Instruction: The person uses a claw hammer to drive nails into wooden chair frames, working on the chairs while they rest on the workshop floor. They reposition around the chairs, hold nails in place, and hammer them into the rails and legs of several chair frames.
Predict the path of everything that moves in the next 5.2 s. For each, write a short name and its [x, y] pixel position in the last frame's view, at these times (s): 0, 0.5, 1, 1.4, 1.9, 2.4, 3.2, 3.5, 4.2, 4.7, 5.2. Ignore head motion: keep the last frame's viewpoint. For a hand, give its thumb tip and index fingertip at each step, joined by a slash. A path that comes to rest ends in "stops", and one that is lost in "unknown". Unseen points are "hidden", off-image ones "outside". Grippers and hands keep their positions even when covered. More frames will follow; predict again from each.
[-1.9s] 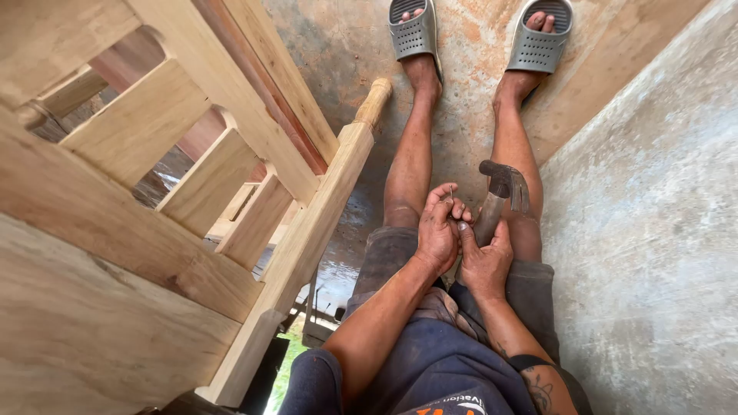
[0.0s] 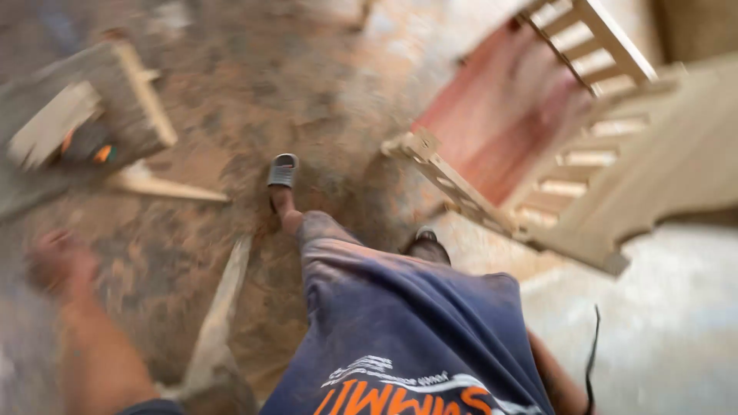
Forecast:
claw hammer: hidden [436, 312] [423, 301] [432, 282] [413, 285] [481, 204] [500, 161] [517, 188] [497, 187] [497, 166] [403, 179]
short wooden slat with notched ends: [53, 124] [53, 124] [53, 124] [46, 117] [96, 41] [534, 107] [503, 186] [501, 196] [499, 194] [498, 193] [491, 170]
right hand: [493, 294]/[499, 302] [429, 324]/[432, 325] [422, 323]/[416, 323] [426, 320]/[426, 317] [401, 288]/[401, 294] [466, 198]/[462, 201] [501, 145]/[497, 145] [524, 174]/[519, 178] [505, 187]/[494, 188] [507, 152]/[500, 148] [416, 156]/[409, 156]

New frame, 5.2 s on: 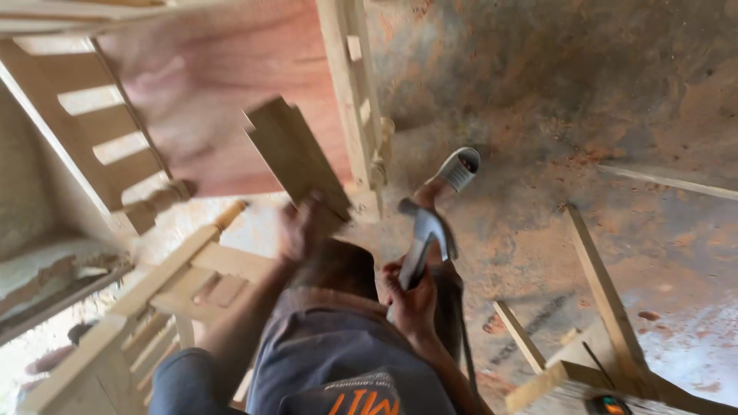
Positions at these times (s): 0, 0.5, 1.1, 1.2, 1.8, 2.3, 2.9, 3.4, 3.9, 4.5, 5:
claw hammer: [421, 244] [601, 255] outside outside outside outside outside outside [472, 203] [439, 211] [435, 208]
short wooden slat with notched ends: [297, 161] [545, 223] outside outside outside outside outside outside [560, 136] [496, 149] [481, 154]
left hand: [319, 190]/[330, 195] [516, 260]/[525, 246] [534, 0]/[553, 1] outside outside outside outside [480, 74]/[489, 60] [437, 284]/[445, 277] [430, 240]/[424, 237] [430, 218]/[421, 216]
right hand: [387, 272]/[394, 267] [568, 269]/[561, 265] outside outside outside outside outside outside [501, 221]/[504, 208] [455, 226]/[457, 216] [449, 221]/[449, 215]

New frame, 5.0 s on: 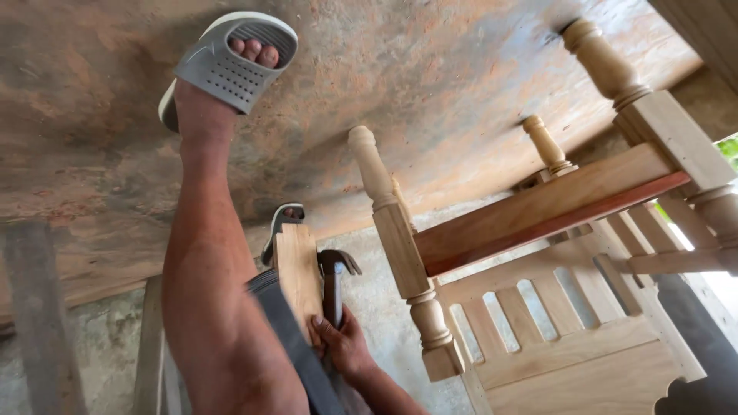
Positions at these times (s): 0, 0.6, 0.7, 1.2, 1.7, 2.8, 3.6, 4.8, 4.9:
claw hammer: [333, 286] [340, 342] [347, 339] [338, 320] [325, 390] [360, 362] [359, 345] [397, 325] [398, 323]
short wooden slat with notched ends: [300, 284] [266, 293] [266, 283] [276, 242] [318, 222] stops
thin steel nail: hidden hidden hidden hidden [336, 402] hidden hidden [410, 315] [411, 316]
left hand: [201, 48]/[228, 38] outside outside [323, 414]/[318, 409] [332, 395]/[325, 388] [381, 373]/[379, 367] [383, 329]/[385, 323] [426, 293]/[422, 288] [425, 294]/[422, 289]
right hand: [315, 314]/[319, 313] [323, 371]/[318, 369] [331, 364]/[323, 366] [331, 328]/[322, 330] [330, 408]/[325, 400] [370, 378]/[362, 374] [377, 352]/[367, 346] [402, 333]/[405, 329] [404, 331]/[407, 327]

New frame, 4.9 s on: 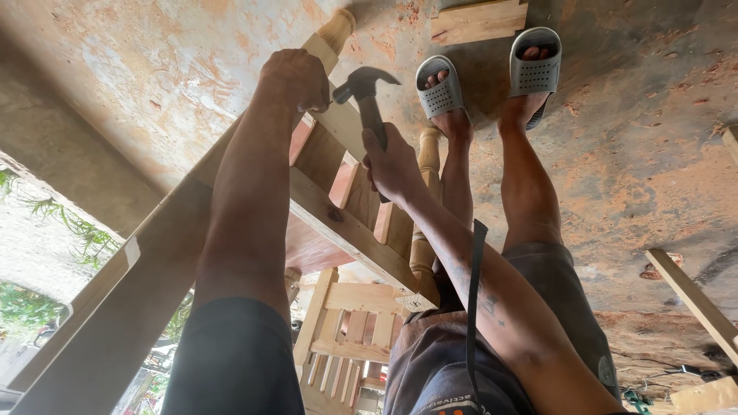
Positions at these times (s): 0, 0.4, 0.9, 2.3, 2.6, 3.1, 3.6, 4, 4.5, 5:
claw hammer: [369, 110] [360, 122] [389, 96] [384, 106] [368, 118] [397, 99] [413, 91] [406, 98] [448, 103] [404, 108]
left hand: [310, 107]/[314, 98] [311, 103]/[308, 91] [311, 106]/[309, 95] [312, 106]/[309, 92] [311, 107]/[307, 91] [297, 13]/[297, 14] [286, 0]/[288, 4] outside/[280, 1] [274, 4]/[277, 6] [276, 5]/[280, 6]
right hand: [363, 132]/[367, 143] [359, 135]/[365, 149] [374, 125]/[376, 137] [369, 131]/[374, 141] [372, 129]/[374, 139] [382, 128]/[382, 136] [385, 126]/[385, 135] [380, 133]/[385, 134] [399, 124]/[393, 138] [385, 132]/[385, 134]

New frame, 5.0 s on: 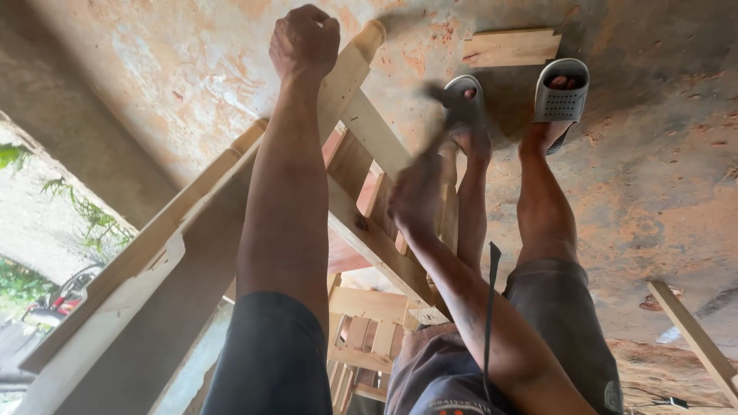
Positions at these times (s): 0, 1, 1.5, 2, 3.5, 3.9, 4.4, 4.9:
claw hammer: [443, 130] [421, 125] [420, 125] [405, 125] [636, 183] [581, 198] [500, 213] [482, 202]
thin steel nail: hidden hidden hidden hidden [563, 225] [482, 199] [418, 178] [413, 177]
left hand: [326, 22]/[329, 23] [320, 21]/[324, 21] [320, 28]/[323, 28] [322, 28]/[325, 26] [522, 229]/[531, 213] [506, 204]/[505, 193] [408, 176]/[411, 176] [403, 175]/[405, 174]
right hand: [423, 152]/[421, 153] [402, 150]/[396, 165] [412, 151]/[408, 160] [388, 148]/[396, 163] [567, 217]/[587, 209] [539, 222]/[542, 216] [478, 243]/[489, 231] [461, 229]/[470, 230]

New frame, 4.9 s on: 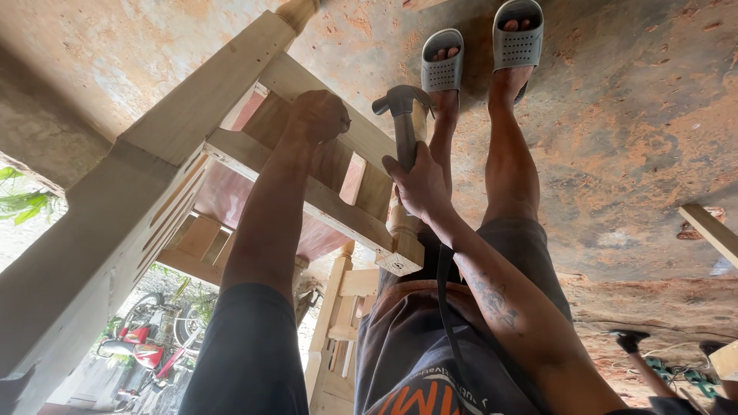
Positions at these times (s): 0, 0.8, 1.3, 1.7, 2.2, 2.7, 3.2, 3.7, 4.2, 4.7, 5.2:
claw hammer: [404, 127] [384, 123] [419, 102] [417, 103] [420, 99] [409, 114] [381, 135] [388, 134] [368, 69] [358, 118] [367, 117]
left hand: [341, 125]/[344, 124] [342, 123]/[344, 122] [340, 125]/[340, 124] [338, 128]/[338, 123] [338, 126]/[338, 122] [333, 97]/[337, 97] [332, 88]/[332, 82] [331, 85]/[331, 77] [311, 29]/[307, 27] [296, 15]/[292, 21] [297, 13]/[292, 26]
right hand: [384, 158]/[402, 161] [373, 148]/[381, 160] [394, 130]/[393, 141] [402, 127]/[406, 138] [398, 135]/[397, 144] [394, 144]/[404, 133] [384, 153]/[394, 152] [380, 154]/[387, 156] [382, 88]/[393, 83] [376, 112]/[388, 113] [378, 128]/[384, 137]

